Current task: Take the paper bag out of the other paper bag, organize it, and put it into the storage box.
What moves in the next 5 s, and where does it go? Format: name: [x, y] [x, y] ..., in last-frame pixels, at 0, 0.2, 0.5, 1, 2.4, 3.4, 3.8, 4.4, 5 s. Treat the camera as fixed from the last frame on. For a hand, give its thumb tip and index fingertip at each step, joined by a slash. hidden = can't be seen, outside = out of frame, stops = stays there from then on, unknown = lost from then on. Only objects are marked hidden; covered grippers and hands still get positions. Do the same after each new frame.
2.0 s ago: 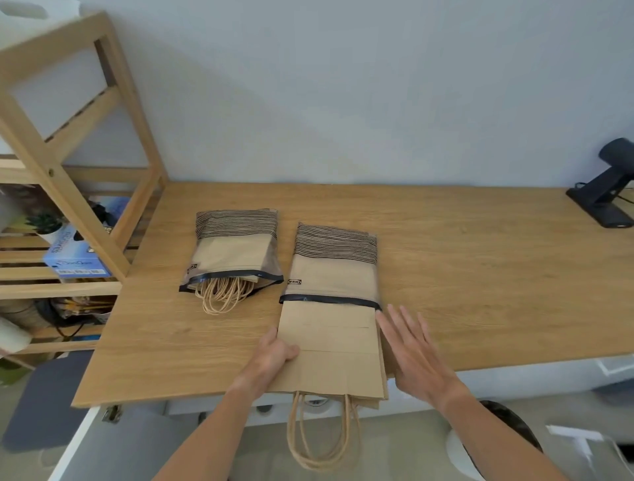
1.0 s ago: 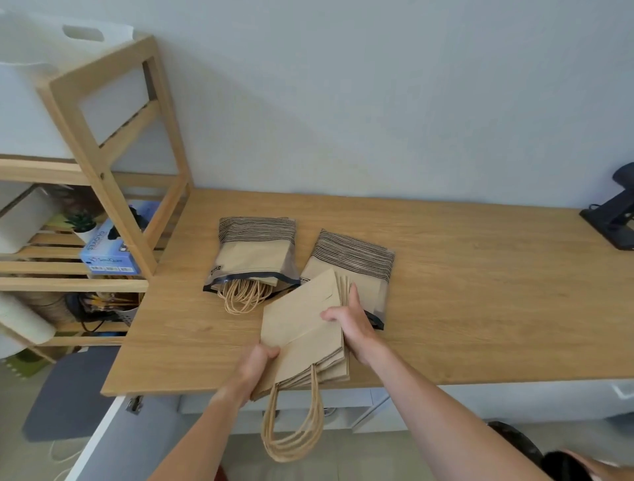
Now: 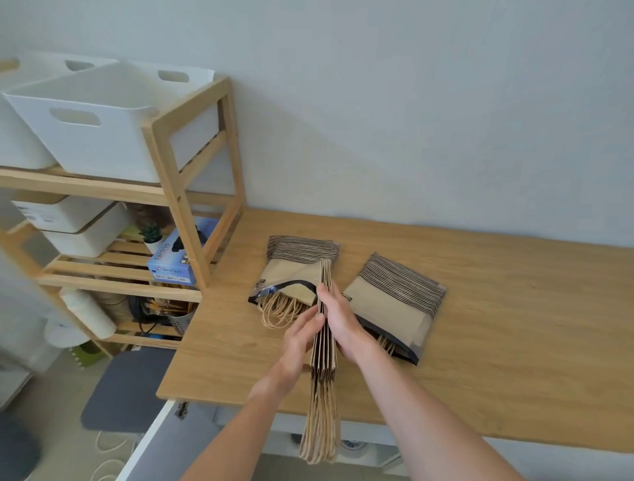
stack of brown paper bags: [325, 332] [324, 337] [317, 340] [317, 341] [315, 336] [277, 339] [280, 343] [254, 73] [65, 19]
left hand: [327, 310]/[322, 300] [323, 314]/[324, 305] [301, 309]/[309, 284] [300, 311]/[312, 286] [282, 346]/[277, 329] [260, 323]/[253, 292] [261, 338]/[263, 309] [256, 109]/[250, 91] [91, 63]/[75, 50]
right hand: [319, 283]/[327, 274] [320, 284]/[323, 274] [324, 282]/[328, 281] [338, 280]/[334, 287] [349, 323]/[335, 326] [291, 328]/[303, 292] [308, 337]/[310, 321] [315, 99]/[310, 93] [152, 52]/[140, 56]

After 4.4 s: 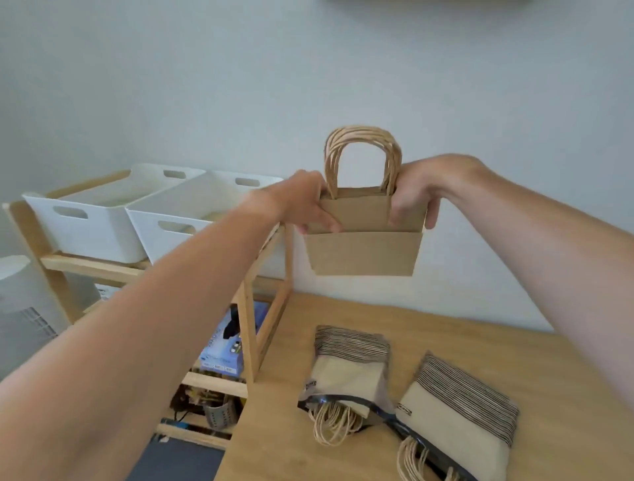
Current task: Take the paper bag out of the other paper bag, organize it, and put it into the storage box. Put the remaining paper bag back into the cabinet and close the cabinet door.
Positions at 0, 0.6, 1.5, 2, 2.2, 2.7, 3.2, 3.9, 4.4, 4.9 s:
stack of brown paper bags: [364, 230] [197, 169] [208, 207] [228, 209] [228, 209] [228, 209] hidden hidden hidden hidden
striped zip pouch of paper bags: [347, 375] [347, 375] [347, 375] [347, 375] [347, 375] [347, 375] [343, 384] outside outside outside
left hand: [338, 233]/[330, 215] [196, 186]/[185, 175] [189, 219]/[204, 213] [248, 188]/[246, 191] [300, 192]/[300, 195] [333, 294]/[325, 283] [318, 386]/[318, 388] outside outside outside
right hand: [391, 225]/[385, 218] [245, 178]/[235, 181] [244, 251]/[234, 224] [270, 193]/[286, 180] [315, 210]/[328, 195] [363, 309]/[379, 298] [339, 388]/[369, 366] outside outside outside

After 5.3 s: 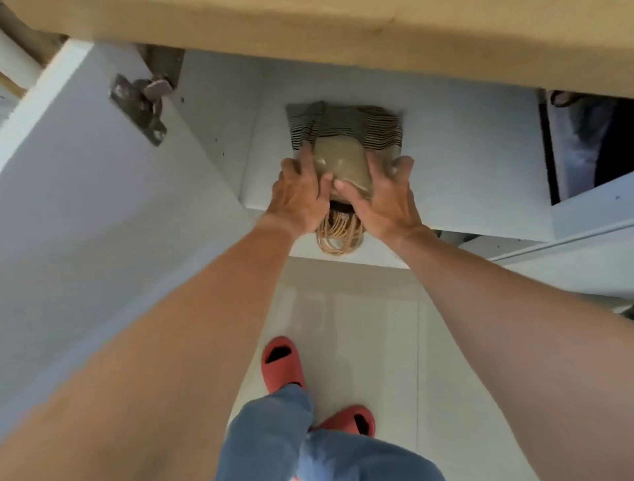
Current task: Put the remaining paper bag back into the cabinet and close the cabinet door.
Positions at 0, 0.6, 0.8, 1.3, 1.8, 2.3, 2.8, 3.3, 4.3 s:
striped zip pouch of paper bags: outside outside outside outside outside outside outside outside [460, 172]
striped zip pouch of paper bags: [343, 159] [360, 135] stops
left hand: [330, 169]/[310, 139] [315, 160]/[297, 122] [327, 206]/[303, 167] unknown
right hand: [336, 183]/[363, 153] [352, 166]/[382, 139] [410, 217]/[433, 184] unknown

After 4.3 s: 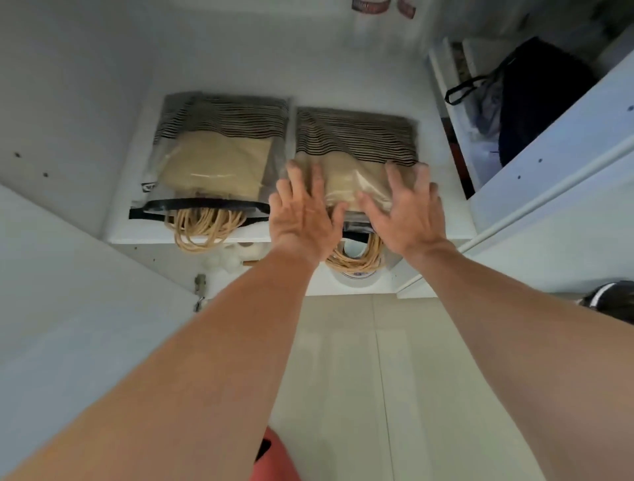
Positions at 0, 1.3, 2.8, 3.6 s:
striped zip pouch of paper bags: [355, 169] [375, 147] [375, 147] hidden
white cabinet door: [69, 317] [31, 423] [175, 288] [281, 275]

